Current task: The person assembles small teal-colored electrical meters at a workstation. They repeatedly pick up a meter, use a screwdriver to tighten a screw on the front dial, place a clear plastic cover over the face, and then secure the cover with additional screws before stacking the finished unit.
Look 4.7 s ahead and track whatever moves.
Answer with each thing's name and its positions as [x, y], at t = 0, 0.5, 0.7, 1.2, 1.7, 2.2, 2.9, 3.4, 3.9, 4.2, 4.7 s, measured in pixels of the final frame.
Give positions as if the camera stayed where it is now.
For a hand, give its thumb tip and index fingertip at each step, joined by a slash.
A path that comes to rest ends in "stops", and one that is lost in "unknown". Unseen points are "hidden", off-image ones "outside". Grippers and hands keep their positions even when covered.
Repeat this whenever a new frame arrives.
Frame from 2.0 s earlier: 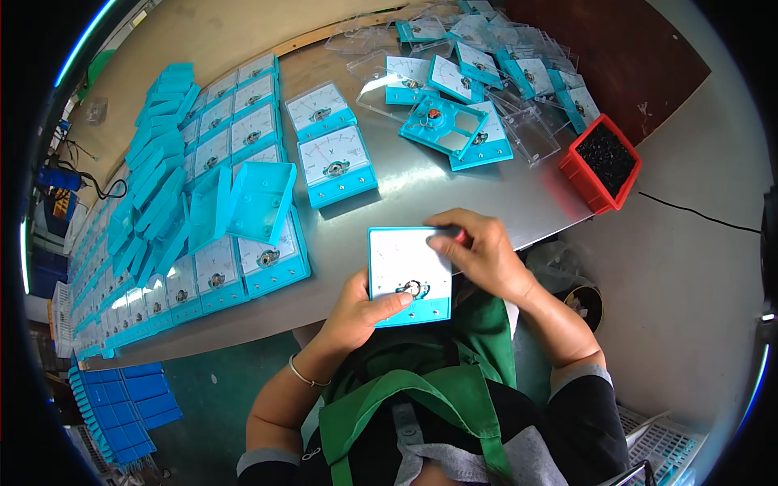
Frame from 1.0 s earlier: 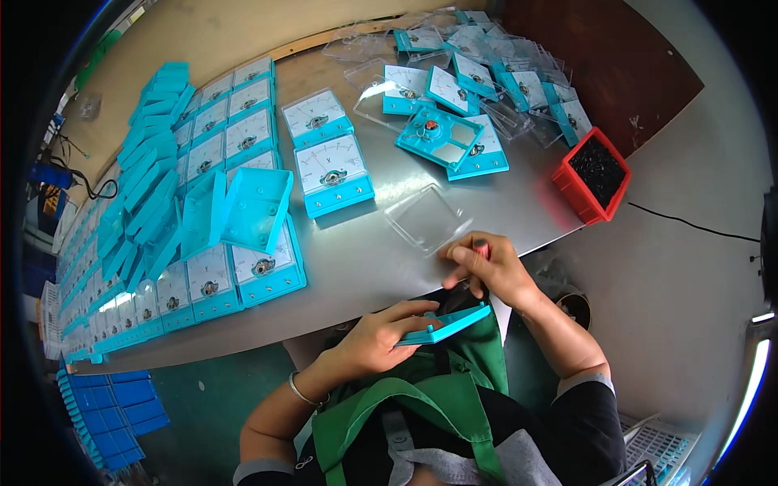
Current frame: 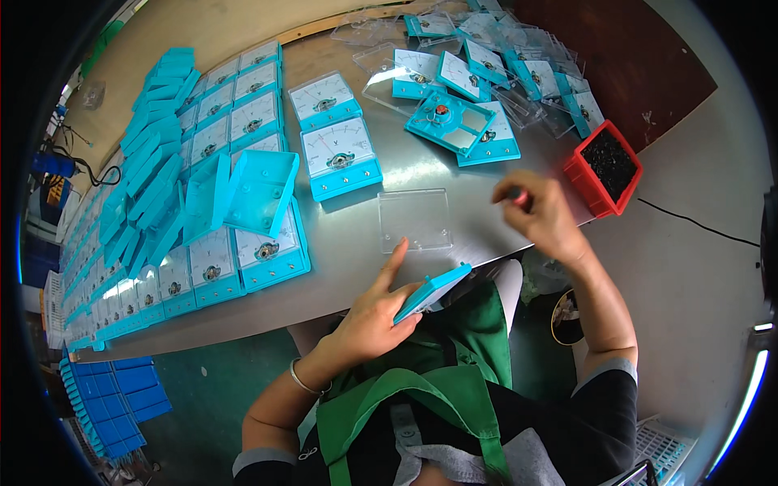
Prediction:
teal voltmeter with white dial: [433, 293] [438, 295] [440, 297] [440, 295] [435, 296] [439, 298] [398, 317] [401, 287] [384, 287] [339, 338] [337, 339]
red-handled screwdriver: [519, 197] [438, 239] [439, 242] [437, 216] [463, 215] [455, 216] [474, 237] [449, 273] [446, 270] [433, 284] [399, 319]
clear plastic cover: [415, 220] [415, 220] [415, 220] [415, 220] [415, 220] [415, 220] [428, 232] [404, 266] [395, 262] [387, 262] [349, 279]
small black screw: hidden hidden hidden hidden [421, 242] [418, 243] [430, 254] hidden hidden hidden hidden
left hand: [417, 318]/[425, 293] [422, 318]/[430, 292] [425, 319]/[432, 292] [420, 318]/[435, 286] [420, 320]/[427, 292] [422, 317]/[435, 286] [392, 342]/[395, 307] [346, 267]/[393, 263] [337, 277]/[382, 271] [331, 361]/[337, 334] [321, 366]/[337, 316]
right hand: [508, 209]/[500, 199] [436, 246]/[434, 238] [437, 248]/[435, 243] [418, 233]/[413, 208] [443, 214]/[435, 217] [430, 220]/[422, 219] [448, 279]/[437, 216] [428, 312]/[411, 259] [424, 302]/[405, 251] [414, 305]/[391, 262] [388, 332]/[360, 300]

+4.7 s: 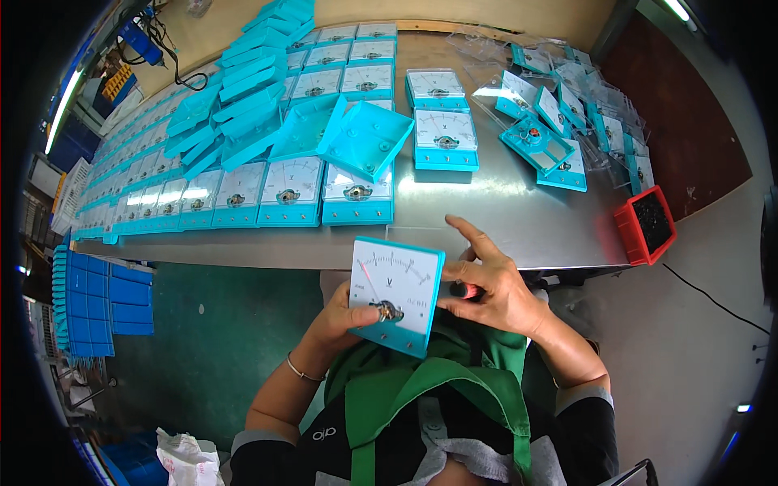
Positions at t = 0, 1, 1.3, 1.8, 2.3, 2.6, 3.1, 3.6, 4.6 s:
teal voltmeter with white dial: [395, 296] [451, 220] [452, 213] [454, 214] [452, 213] [446, 204] [312, 331] [295, 336] [267, 317]
red-handled screwdriver: [463, 290] [506, 213] [492, 204] [490, 200] [485, 194] [506, 190] [508, 221] [497, 206] [551, 171]
clear plastic cover: [425, 244] [492, 240] [492, 240] [492, 240] [492, 240] [491, 228] [353, 289] hidden hidden
left hand: [375, 315]/[396, 278] [425, 219]/[456, 216] [429, 211]/[459, 212] [431, 212]/[449, 212] [428, 213]/[450, 210] [426, 206]/[457, 199] [288, 339]/[316, 302] [292, 335]/[291, 332] [268, 322]/[262, 312]
right hand: [446, 302]/[435, 263] [490, 221]/[487, 211] [483, 212]/[482, 209] [479, 210]/[482, 205] [474, 210]/[474, 207] [489, 202]/[478, 191] [489, 230]/[486, 203] [489, 212]/[491, 207] [540, 162]/[538, 146]

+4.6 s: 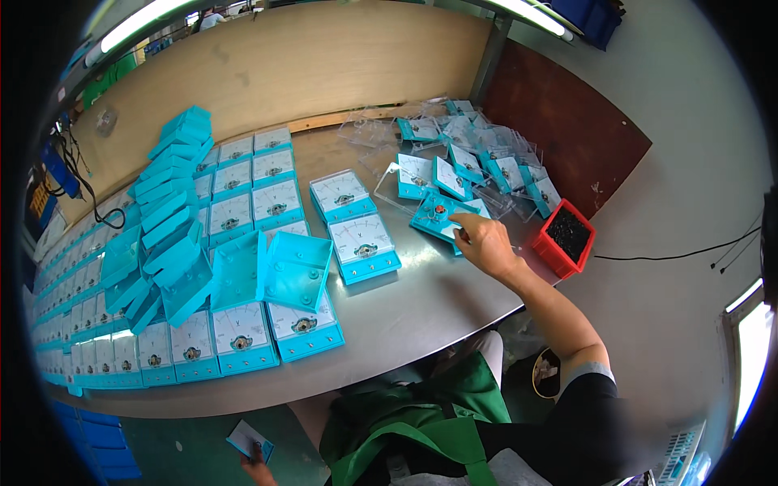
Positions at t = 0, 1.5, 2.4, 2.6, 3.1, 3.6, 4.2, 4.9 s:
teal voltmeter with white dial: [250, 441] [382, 392] [435, 369] [430, 374] [429, 373] [427, 370] [425, 372] [386, 358]
red-handled screwdriver: [467, 237] hidden [474, 307] [450, 321] [446, 326] [449, 286] [469, 301] [476, 287]
clear plastic cover: [396, 187] [402, 199] [423, 306] [416, 311] stops
teal voltmeter with white dial: [416, 176] [417, 205] [418, 192] stops
left hand: [254, 446]/[244, 438] [382, 413]/[378, 395] [427, 387]/[435, 366] [414, 394]/[422, 373] [411, 396]/[421, 376] [413, 394]/[418, 374] [413, 393]/[417, 373] [390, 377]/[384, 358]
right hand: [455, 232]/[449, 219] [409, 187]/[403, 183] [458, 317]/[453, 310] [440, 330]/[436, 321] [437, 335]/[435, 329] [426, 305]/[423, 291] [453, 317]/[449, 330] [451, 306]/[438, 283]

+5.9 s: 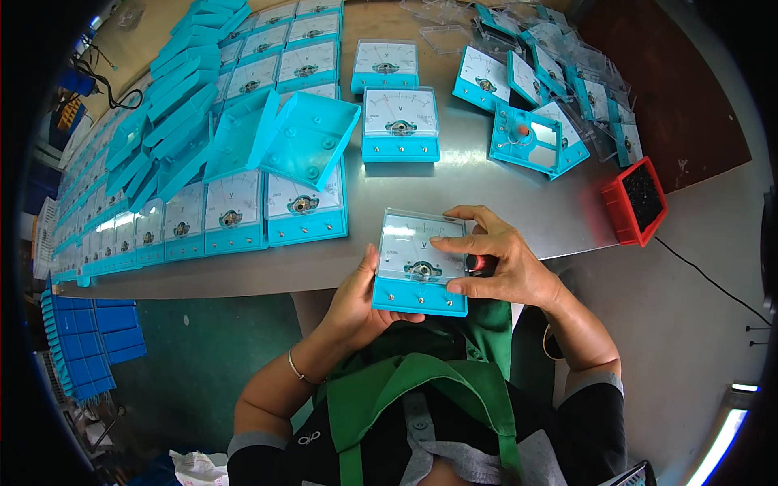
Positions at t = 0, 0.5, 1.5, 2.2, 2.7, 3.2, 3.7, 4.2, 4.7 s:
teal voltmeter with white dial: [421, 265] [429, 275] [433, 284] [465, 298] [445, 303] [452, 264] [380, 306] [379, 296] [411, 273]
red-handled screwdriver: [479, 262] [490, 283] hidden [535, 278] [478, 230] [500, 281] [366, 182] [502, 186] hidden
clear plastic cover: [423, 245] [426, 260] [436, 270] [453, 284] [438, 289] [439, 249] [354, 290] [360, 280] [383, 262]
teal plastic back case: [309, 139] [309, 139] [309, 139] [309, 139] [309, 139] [309, 139] [301, 136] [478, 222] [459, 240]
left hand: [365, 245]/[417, 251] [418, 299]/[424, 263] [423, 310]/[431, 274] [431, 318]/[402, 236] [417, 325]/[397, 249] [423, 300]/[363, 213] [382, 322]/[352, 220] [385, 322]/[374, 210] [401, 285]/[385, 196]
right hand: [451, 293]/[437, 247] [469, 288]/[458, 251] [437, 304]/[433, 294] [497, 274]/[488, 249] [449, 239]/[456, 239] [460, 294]/[465, 287] [368, 180]/[348, 158] [486, 206]/[482, 177] [474, 275]/[456, 203]

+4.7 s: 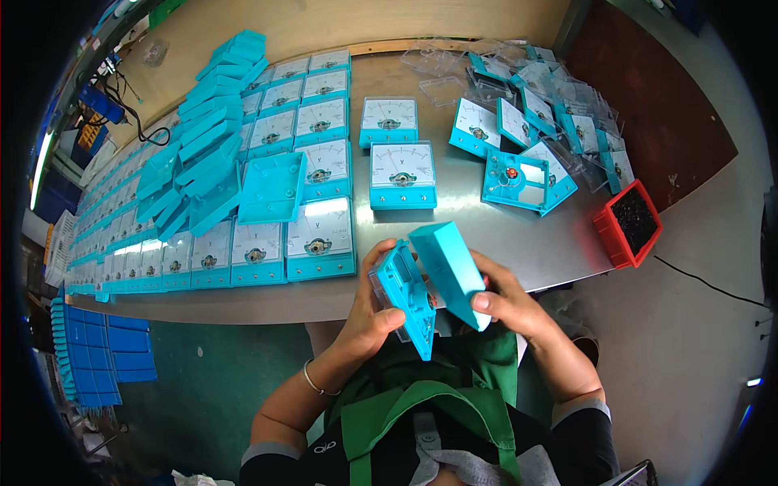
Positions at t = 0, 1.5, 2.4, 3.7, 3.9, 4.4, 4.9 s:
teal voltmeter with white dial: [406, 298] [411, 209] [385, 111] [379, 118] stops
red-handled screwdriver: hidden hidden [555, 194] [507, 201] [514, 242] [508, 272] [561, 203]
clear plastic cover: [385, 292] [412, 198] [384, 104] [378, 110] stops
teal plastic back case: [451, 273] [414, 234] [387, 126] [381, 133] stops
teal voltmeter with white dial: [515, 181] [515, 181] [519, 179] [445, 272] [437, 264] [449, 284] [435, 261]
teal voltmeter with clear cover: [402, 176] [402, 176] [388, 74] [379, 81] stops
teal voltmeter with clear cover: [389, 122] [389, 106] [373, 57] stops
left hand: [402, 313]/[390, 240] [402, 253]/[428, 214] [395, 148]/[409, 113] [428, 289]/[440, 277] [428, 278]/[440, 267] [446, 296]/[452, 283] [436, 282]/[436, 262]
right hand: [466, 304]/[452, 243] [392, 121]/[394, 98] [535, 201]/[541, 170] [485, 203]/[486, 198] [522, 232]/[512, 223] [520, 254]/[510, 247] [551, 184]/[544, 178]

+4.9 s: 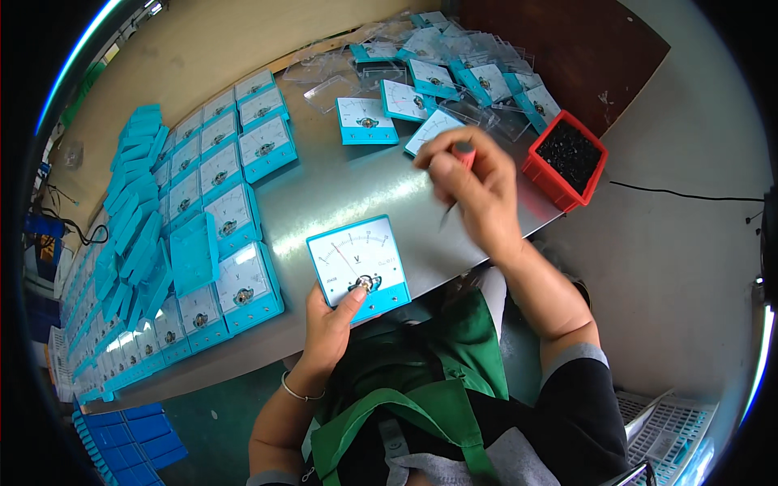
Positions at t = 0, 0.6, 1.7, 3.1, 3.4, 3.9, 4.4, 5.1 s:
red-handled screwdriver: [459, 174] [509, 120] [573, 157] [385, 244] [387, 238] [403, 234] [406, 229] [407, 276]
teal voltmeter with white dial: [359, 271] [380, 286] [421, 316] [414, 326] [410, 323] [407, 324] [351, 312] [360, 297]
clear plastic cover: hidden [446, 110] [369, 254] [369, 254] [369, 254] [369, 254] [369, 254] [354, 281]
left hand: [362, 294]/[361, 272] [382, 316]/[381, 292] [406, 337]/[419, 305] [391, 347]/[401, 322] [393, 344]/[399, 320] [392, 345]/[398, 323] [352, 337]/[351, 310] [310, 294]/[355, 286]
right hand: [440, 158]/[433, 153] [487, 130]/[476, 116] [574, 162]/[572, 158] [400, 271]/[391, 253] [372, 261]/[367, 238] [378, 220]/[369, 218] [385, 243]/[370, 214] [398, 312]/[371, 275]

